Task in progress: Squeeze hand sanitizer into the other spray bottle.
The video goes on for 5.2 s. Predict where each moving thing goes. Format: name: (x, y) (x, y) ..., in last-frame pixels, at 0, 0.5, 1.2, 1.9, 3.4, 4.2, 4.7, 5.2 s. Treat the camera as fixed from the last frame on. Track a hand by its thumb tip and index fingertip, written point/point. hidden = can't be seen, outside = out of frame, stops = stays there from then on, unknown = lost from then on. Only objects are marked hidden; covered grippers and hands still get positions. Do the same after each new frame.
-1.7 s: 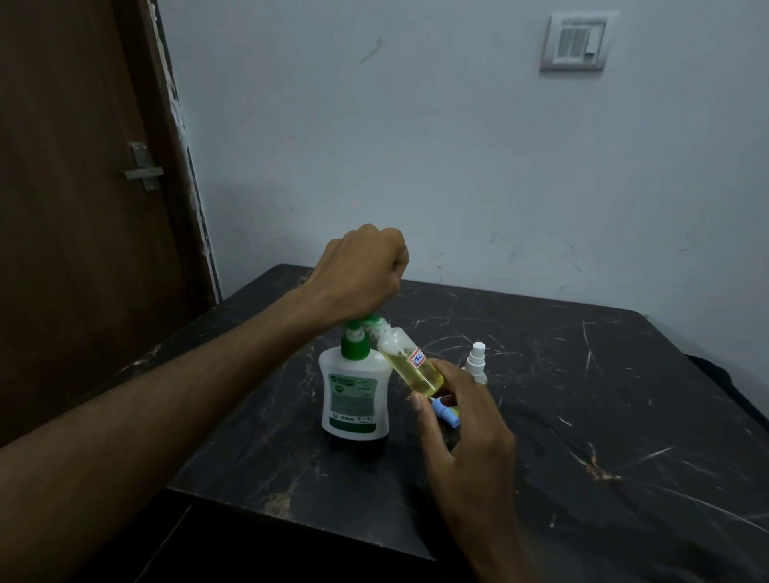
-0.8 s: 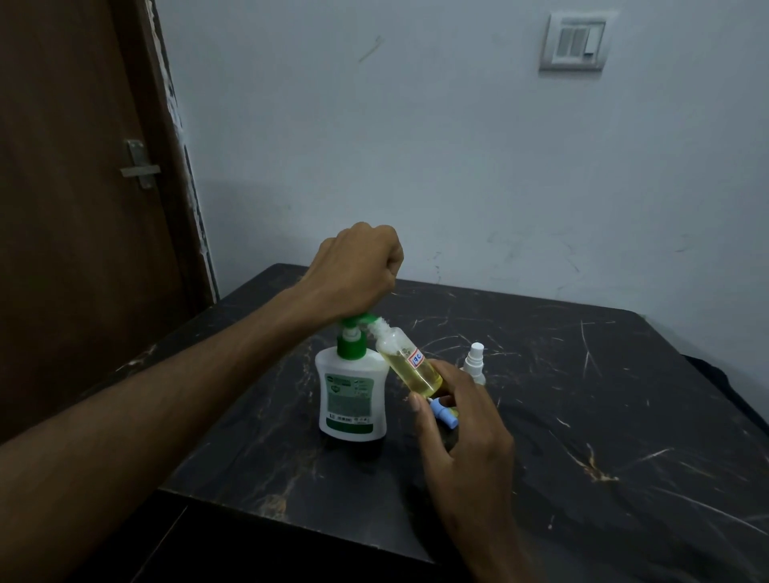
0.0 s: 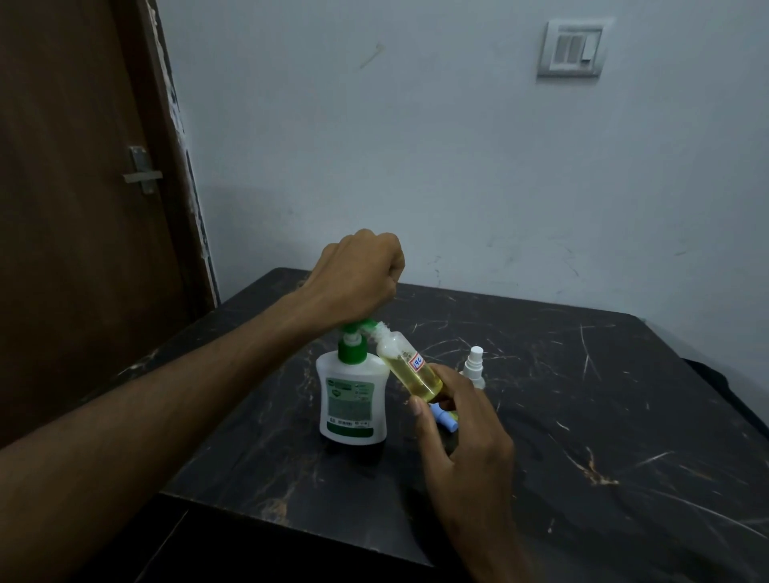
small clear bottle with red and white label: (408, 365) (409, 366) (401, 367) (397, 372) (397, 371) (399, 372) (413, 370) (436, 412)
right hand: (420, 403)/(430, 368) (420, 404)/(428, 368) (402, 406)/(413, 369) (390, 404)/(399, 370) (386, 406)/(400, 368) (389, 404)/(401, 369) (401, 402)/(406, 376) (422, 445)/(426, 426)

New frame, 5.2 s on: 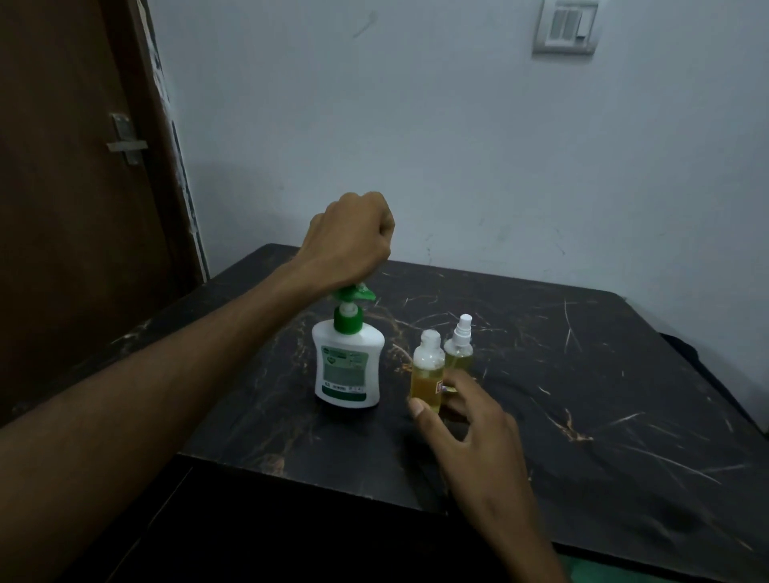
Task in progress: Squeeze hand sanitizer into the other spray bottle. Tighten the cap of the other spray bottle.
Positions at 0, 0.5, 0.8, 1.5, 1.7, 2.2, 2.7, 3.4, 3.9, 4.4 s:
small clear bottle with red and white label: (427, 373) (412, 398) (415, 409) stops
blue spray cap with dip tube: (432, 382) (432, 382) (432, 382) (432, 382) (432, 382) (432, 382) (430, 378) (463, 420) (519, 421) (491, 363)
left hand: (364, 235)/(375, 251) (359, 235)/(371, 251) (361, 231)/(377, 248) (359, 233)/(371, 250) (347, 231)/(361, 249) (371, 378)/(368, 367) (429, 442)/(406, 391) (428, 431)/(417, 409) (433, 424)/(421, 411) (432, 423)/(422, 405)
right hand: (414, 402)/(417, 385) (404, 430)/(413, 414) (404, 435)/(416, 423) (404, 434)/(414, 418) (402, 440)/(414, 409) (447, 407)/(446, 375) (434, 379)/(441, 392) (455, 427)/(465, 419) (518, 456)/(521, 432) (510, 390)/(499, 361)

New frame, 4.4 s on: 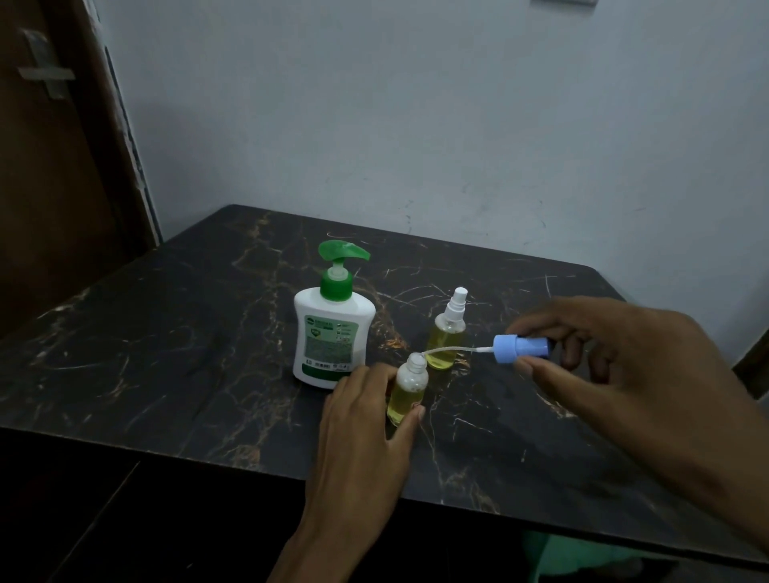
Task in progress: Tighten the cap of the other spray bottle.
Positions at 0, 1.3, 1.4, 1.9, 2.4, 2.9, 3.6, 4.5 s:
small clear bottle with red and white label: (407, 389) (407, 394) (407, 393) (407, 393) (407, 394) (407, 389) (423, 357) (419, 336)
blue spray cap with dip tube: (518, 349) (417, 361) (414, 366) (416, 357) (415, 358) (413, 362) (430, 329) (423, 307)
left hand: (426, 406)/(415, 387) (421, 407)/(414, 384) (421, 408)/(413, 382) (422, 406)/(414, 384) (421, 405)/(414, 387) (417, 404)/(410, 386) (429, 372)/(426, 352) (418, 352)/(410, 316)
right hand: (525, 375)/(513, 343) (404, 350)/(424, 345) (393, 344)/(446, 348) (425, 345)/(414, 339) (412, 353)/(408, 335) (386, 333)/(430, 337) (460, 358)/(463, 326) (440, 364)/(444, 328)

